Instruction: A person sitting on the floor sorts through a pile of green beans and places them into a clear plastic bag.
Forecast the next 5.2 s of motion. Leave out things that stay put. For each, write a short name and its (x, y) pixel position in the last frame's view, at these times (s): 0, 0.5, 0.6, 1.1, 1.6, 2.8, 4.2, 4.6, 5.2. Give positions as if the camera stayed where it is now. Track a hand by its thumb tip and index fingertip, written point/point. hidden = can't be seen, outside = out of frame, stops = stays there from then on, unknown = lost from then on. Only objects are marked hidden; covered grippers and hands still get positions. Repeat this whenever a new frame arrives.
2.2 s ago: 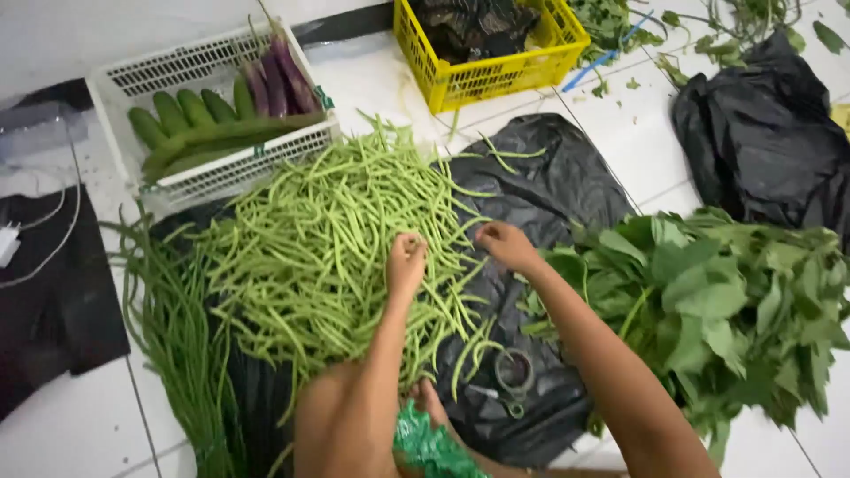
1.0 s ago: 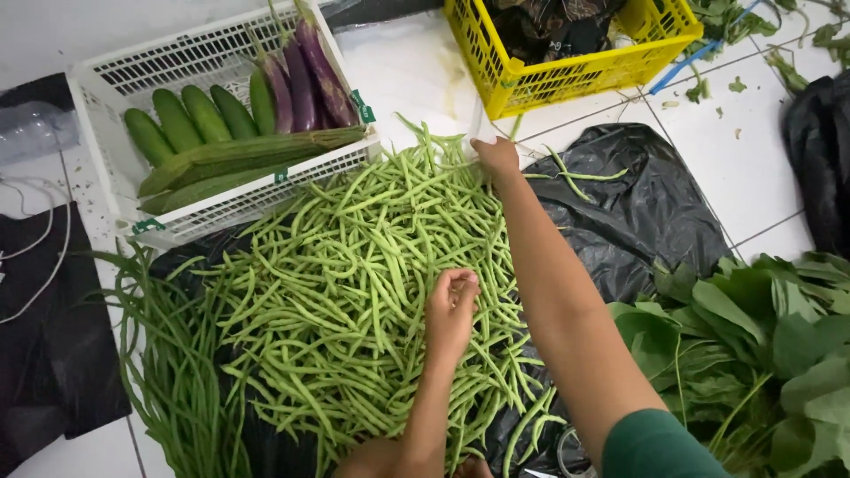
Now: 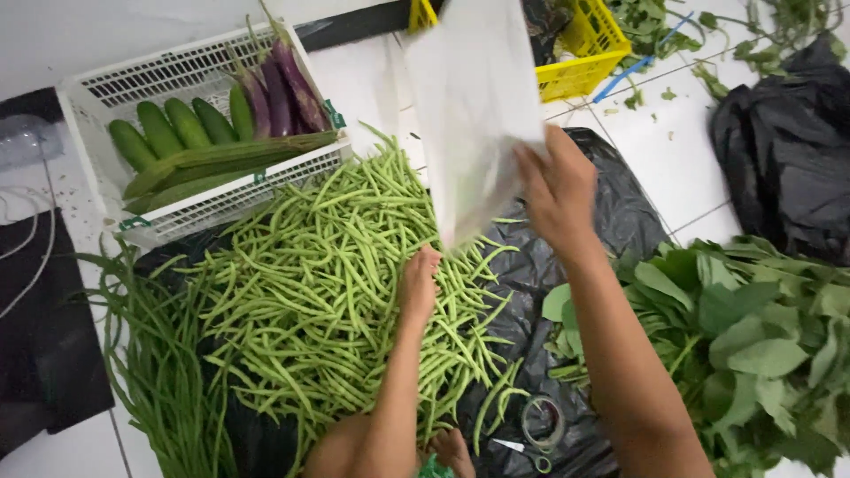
stack of clear plastic bags: (475, 117) (524, 275) (546, 296) (528, 327) (515, 327) (489, 316) (479, 303) (491, 303) (536, 202)
single clear plastic bag: hidden hidden hidden hidden hidden hidden (595, 474) (571, 441) (591, 424)
left hand: (426, 248)/(442, 256) (481, 282)/(486, 266) (509, 300)/(514, 280) (519, 325)/(520, 311) (500, 309)/(502, 305) (506, 316)/(478, 314) (485, 318)/(484, 317) (538, 298)/(534, 293) (521, 245)/(481, 207)
right hand: (510, 145)/(521, 155) (610, 444)/(599, 424) (606, 467)/(598, 454) (630, 460)/(616, 459) (621, 473)/(634, 445) (558, 418)/(545, 409) outside outside outside

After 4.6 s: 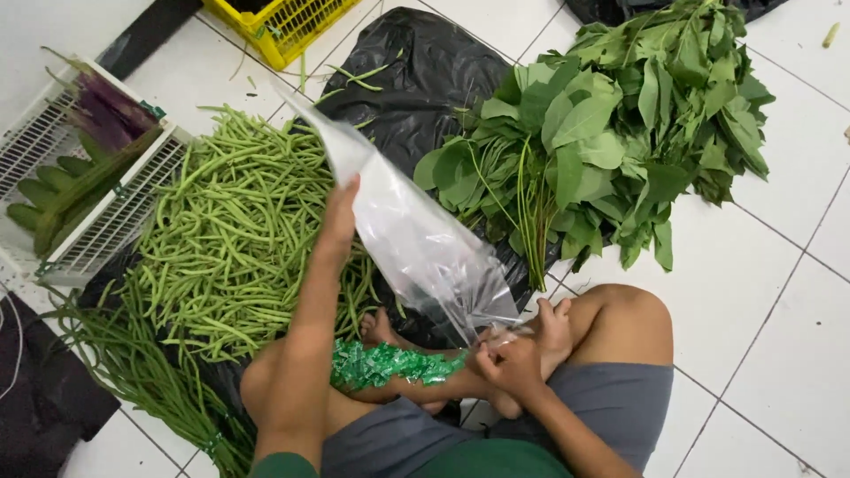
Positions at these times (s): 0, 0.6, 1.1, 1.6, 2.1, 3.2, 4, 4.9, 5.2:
stack of clear plastic bags: (398, 219) (413, 124) stops
single clear plastic bag: (458, 279) (466, 258) (462, 256) (469, 291) (535, 337) (575, 375) (407, 307) (380, 292) (388, 297)
left hand: (354, 181)/(368, 182) (369, 157)/(334, 147) (442, 270)/(416, 263) (429, 295)/(430, 261) (466, 380)/(473, 330) outside/(385, 458) (330, 276)/(333, 278) (366, 284)/(361, 276) (355, 284)/(367, 276)
right hand: (483, 351)/(490, 359) (485, 343)/(491, 356) (483, 341)/(493, 354) (581, 309)/(509, 301) (688, 304)/(570, 290) (737, 261)/(698, 249) (367, 328)/(363, 313) (372, 273)/(368, 286) (383, 275)/(383, 281)

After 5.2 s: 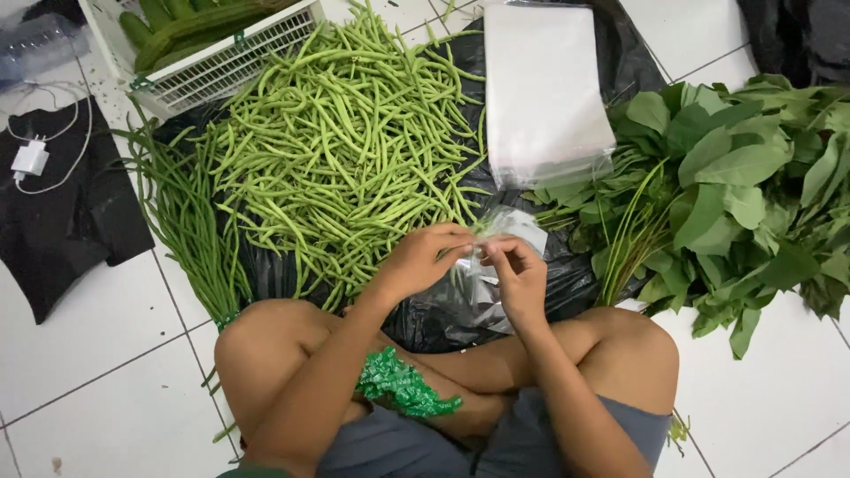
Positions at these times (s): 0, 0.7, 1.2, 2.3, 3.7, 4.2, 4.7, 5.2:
single clear plastic bag: (489, 270) (500, 274) (504, 271) (488, 263) (481, 244) (478, 263) (483, 270) (492, 257)
left hand: (466, 243)/(478, 239) (494, 279)/(493, 250) (485, 249)/(486, 242) (451, 231)/(446, 234) (416, 247)/(417, 228) (463, 251)/(460, 247) (446, 249)/(437, 271) (464, 254)/(444, 294)
right hand: (490, 244)/(486, 250) (515, 250)/(510, 269) (502, 259)/(495, 239) (536, 245)/(539, 226) (533, 257)/(525, 251) (508, 261)/(495, 267) (504, 294)/(522, 249) (488, 293)/(465, 285)

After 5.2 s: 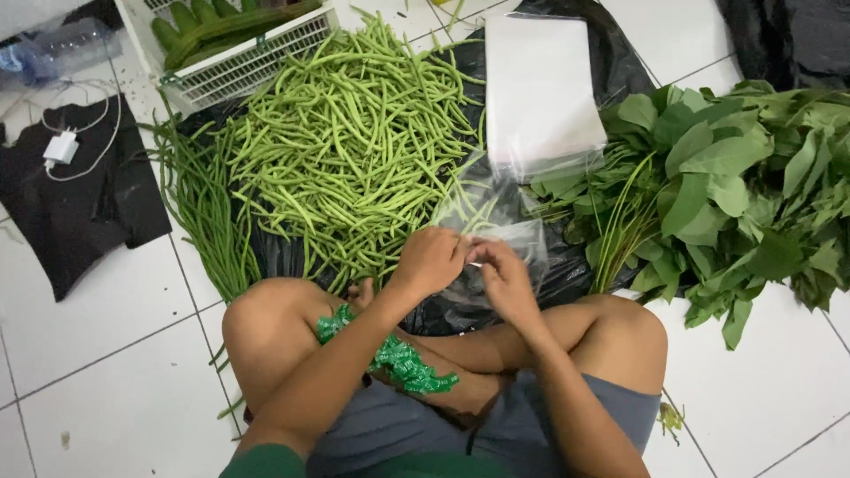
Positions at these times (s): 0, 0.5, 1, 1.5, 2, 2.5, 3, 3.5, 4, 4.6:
single clear plastic bag: (491, 232) (499, 233) (517, 231) (520, 239) (585, 201) (556, 200) stops
left hand: (465, 230)/(446, 267) (487, 261)/(464, 272) (498, 305)/(473, 306) (491, 251)/(472, 263) (443, 244)/(428, 248) (434, 234)/(417, 230) (383, 254)/(368, 239) (367, 270)/(358, 279) (350, 288)/(351, 288) (357, 236)/(356, 263)
right hand: (487, 267)/(466, 259) (491, 261)/(503, 257) (568, 204)/(538, 193) (473, 257)/(494, 222) (548, 266)/(546, 219) (496, 316)/(489, 286) (422, 316)/(415, 303) (395, 318)/(392, 302) (419, 297)/(417, 290) (469, 244)/(461, 244)

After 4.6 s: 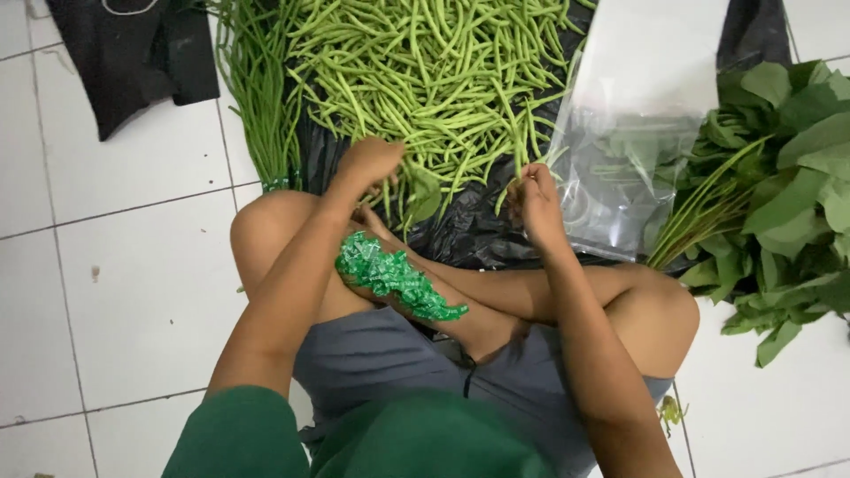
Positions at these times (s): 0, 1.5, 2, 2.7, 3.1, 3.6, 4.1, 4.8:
handful of green beans: hidden (558, 134) (555, 136) (552, 127) (550, 124) (553, 133) (567, 142) (577, 121)
left hand: (402, 143)/(393, 173) (524, 132)/(515, 137) (522, 111)/(515, 122) (527, 115)/(518, 132) (524, 110)/(514, 137) (508, 106)/(514, 125) (515, 116)/(511, 130) (519, 117)/(523, 137)
right hand: (526, 181)/(516, 179) (553, 149)/(563, 136) (536, 147)/(550, 156) (524, 124)/(529, 156) (528, 109)/(529, 156) (539, 126)/(532, 152) (554, 154)/(571, 158) (563, 134)/(557, 131)

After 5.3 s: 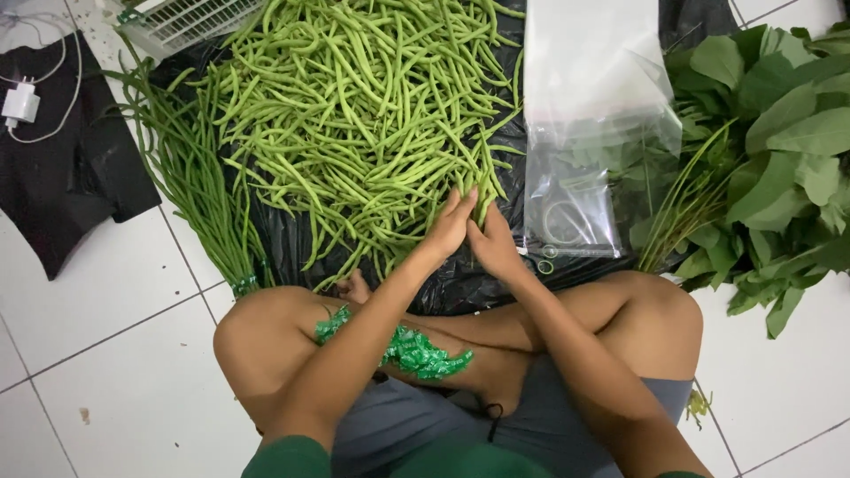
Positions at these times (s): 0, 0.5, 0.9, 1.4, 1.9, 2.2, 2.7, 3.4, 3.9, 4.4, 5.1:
single clear plastic bag: (594, 166) (594, 166) (594, 166) (594, 166) (594, 166) (594, 166) (594, 166) (594, 166) (586, 176) (591, 175) (591, 189)
handful of green beans: (481, 199) (471, 205) (456, 201) (430, 200) (443, 207) (448, 201) (490, 206) (680, 234) (666, 218) (665, 214) (555, 263)
left hand: (479, 185)/(473, 178) (498, 200)/(491, 196) (462, 176)/(469, 177) (434, 162)/(440, 168) (449, 166)/(454, 188) (457, 164)/(474, 183) (517, 221)/(507, 208) (541, 286)/(540, 275) (548, 246)/(559, 223) (551, 232)/(549, 232) (534, 218)/(533, 218)
right hand: (475, 220)/(479, 184) (477, 227)/(463, 204) (461, 229)/(452, 226) (471, 203)/(437, 226) (478, 198)/(452, 211) (457, 236)/(455, 208) (475, 238)/(476, 236) (648, 237)/(646, 252) (640, 218)/(639, 240) (638, 216)/(640, 240) (553, 284)/(564, 284)

